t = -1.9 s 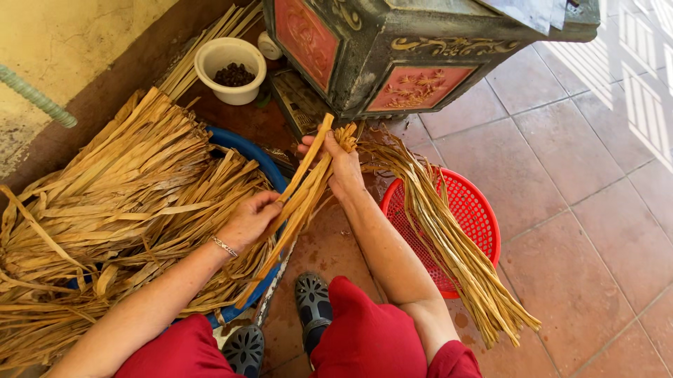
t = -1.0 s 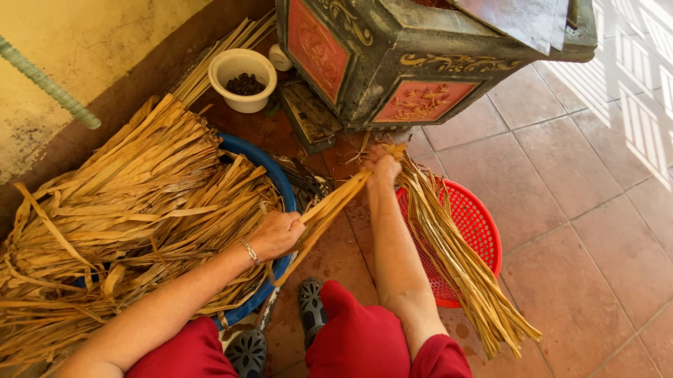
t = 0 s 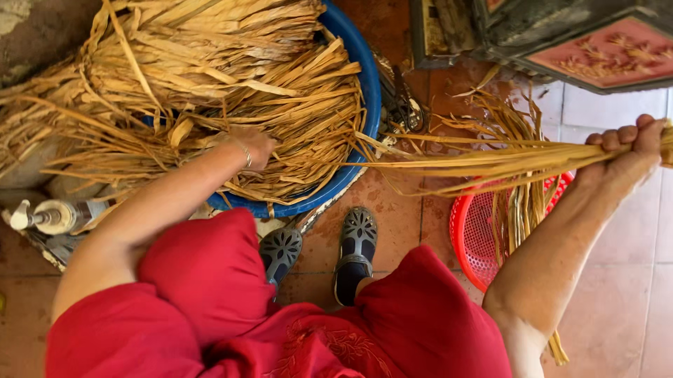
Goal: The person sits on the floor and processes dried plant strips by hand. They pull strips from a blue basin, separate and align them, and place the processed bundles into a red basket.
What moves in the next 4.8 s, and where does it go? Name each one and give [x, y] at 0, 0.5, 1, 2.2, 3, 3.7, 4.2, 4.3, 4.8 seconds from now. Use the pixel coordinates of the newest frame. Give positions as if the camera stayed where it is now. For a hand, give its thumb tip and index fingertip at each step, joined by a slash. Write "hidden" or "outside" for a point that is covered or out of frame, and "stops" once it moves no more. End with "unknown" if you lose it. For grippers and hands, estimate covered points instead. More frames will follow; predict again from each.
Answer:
bundle of dried plant strips: [520, 161] [470, 161] [439, 153] [397, 153] [458, 135] [523, 142] [460, 152] [438, 150] [408, 128]
left hand: [263, 158]/[265, 158] [274, 128]/[279, 112] [288, 126]/[303, 105] [406, 108]/[403, 119] [381, 152]/[370, 166] [278, 146]/[289, 135] [292, 113]/[289, 115] [300, 102]/[299, 106] [355, 121]/[358, 120]
right hand: [664, 126]/[645, 127] [517, 110]/[521, 110] [469, 101]/[459, 102] [422, 97]/[411, 92] [519, 104]/[530, 101] [672, 125]/[655, 131] [498, 97]/[508, 92] [469, 90]/[467, 89] [467, 64]/[459, 52]

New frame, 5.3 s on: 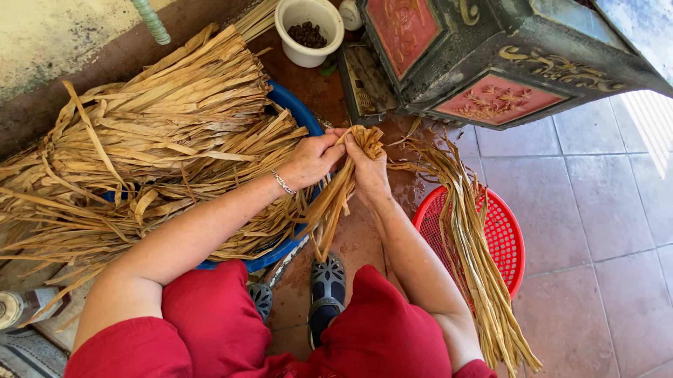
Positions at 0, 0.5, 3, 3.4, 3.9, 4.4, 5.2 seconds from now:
bundle of dried plant strips: [341, 184] [355, 166] [315, 110] [246, 179] [237, 216] [265, 192] [351, 136]
left hand: [344, 146]/[342, 154] [345, 157]/[341, 173] [234, 173]/[225, 170] [208, 207]/[229, 184] [227, 237]/[228, 226] [229, 227]/[225, 218] [327, 188]/[327, 144]
right hand: [348, 137]/[340, 132] [378, 122]/[374, 121] [363, 65]/[396, 50] [267, 166]/[268, 163] [272, 214]/[266, 204] [295, 161]/[295, 160] [386, 103]/[383, 103]

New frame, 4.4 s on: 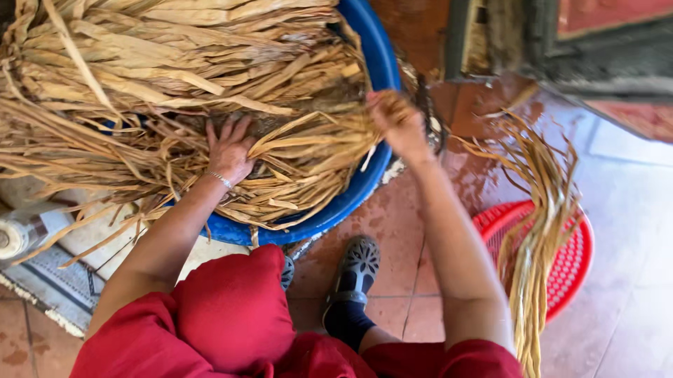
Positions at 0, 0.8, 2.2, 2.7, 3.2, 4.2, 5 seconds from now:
bundle of dried plant strips: [316, 139] [498, 132] [622, 372] [601, 348] stops
thin bunch of dried plant strips: hidden hidden hidden hidden hidden [405, 140] [490, 183]
left hand: [258, 158]/[253, 143] [420, 196]/[443, 122] [377, 167]/[393, 144] [308, 144]/[309, 123] [321, 162]/[314, 145] [365, 176]/[369, 163] [463, 194]/[444, 209]
right hand: [371, 109]/[371, 107] outside [550, 370]/[546, 372] outside [611, 296]/[614, 295] [444, 176]/[433, 153] [549, 152]/[529, 149]

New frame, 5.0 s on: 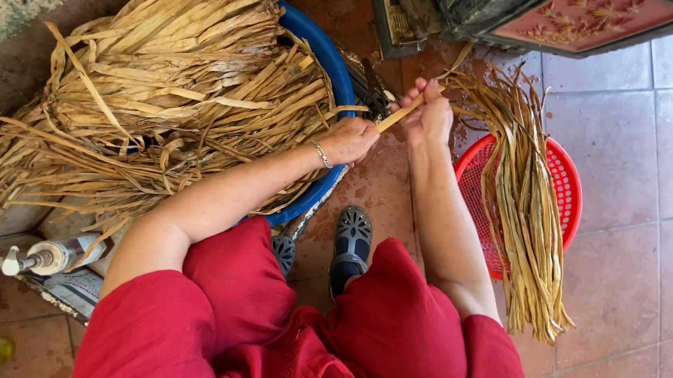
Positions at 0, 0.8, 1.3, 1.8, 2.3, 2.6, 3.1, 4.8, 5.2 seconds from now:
thin bunch of dried plant strips: [397, 116] [410, 133] [419, 147] [453, 104] [402, 140] [369, 120] [382, 131] [516, 138] [434, 154]
left hand: [377, 127]/[370, 146] [355, 154]/[352, 160] [288, 157]/[279, 168] [293, 194]/[295, 178] [307, 123]/[311, 107] [344, 109]/[351, 95] [383, 103]/[379, 114] [319, 147]/[326, 138] [365, 107]/[374, 97]
right hand: [433, 79]/[416, 81] [504, 94]/[501, 93] [579, 122]/[573, 119] [578, 99]/[557, 83] [406, 86]/[396, 86] [383, 79]/[374, 66] [400, 83]/[385, 82] [641, 117]/[640, 123] [456, 86]/[441, 92]

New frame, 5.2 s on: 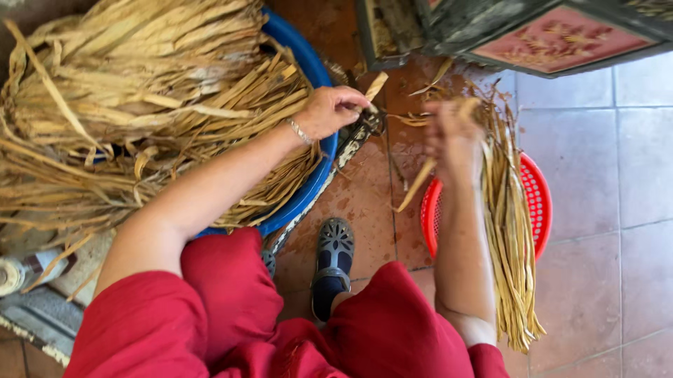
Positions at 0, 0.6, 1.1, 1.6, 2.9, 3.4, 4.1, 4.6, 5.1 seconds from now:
thin bunch of dried plant strips: [426, 170] [395, 128] [418, 125] [426, 133] [489, 138] [407, 162] [359, 126] [440, 80] [439, 112]
left hand: [357, 119]/[366, 109] [389, 112]/[387, 112] [371, 137]/[363, 156] [358, 162]/[351, 171] [233, 158]/[249, 135] [250, 156]/[245, 139] [281, 141]/[278, 110] [431, 74]/[418, 73] [447, 102]/[434, 125]
right hand: [451, 104]/[435, 109] [409, 90]/[396, 84] [473, 90]/[454, 89] [509, 105]/[504, 102] [618, 106]/[599, 110] [413, 104]/[414, 103] [351, 98]/[351, 99] [452, 72]/[434, 50] [486, 75]/[468, 79]

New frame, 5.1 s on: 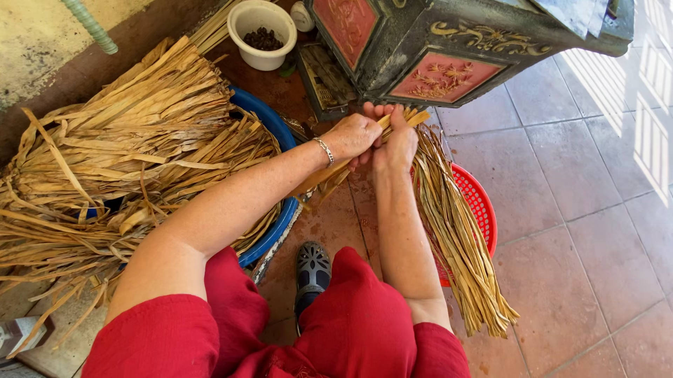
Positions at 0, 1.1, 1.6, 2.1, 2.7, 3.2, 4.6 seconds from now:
thin bunch of dried plant strips: [373, 136] [433, 165] [425, 174] [406, 170] [357, 161] [365, 153] [414, 171]
left hand: [376, 128]/[373, 147] [324, 196]/[314, 202] [283, 221]/[273, 225] [280, 188]/[294, 175] [341, 155]/[349, 146] [366, 132]/[360, 154] [290, 205]/[284, 219]
right hand: [399, 105]/[387, 110] [551, 143]/[543, 135] [548, 135]/[537, 135] [453, 126]/[444, 139] [363, 129]/[353, 123] [378, 117]/[359, 118] [530, 139]/[522, 134]

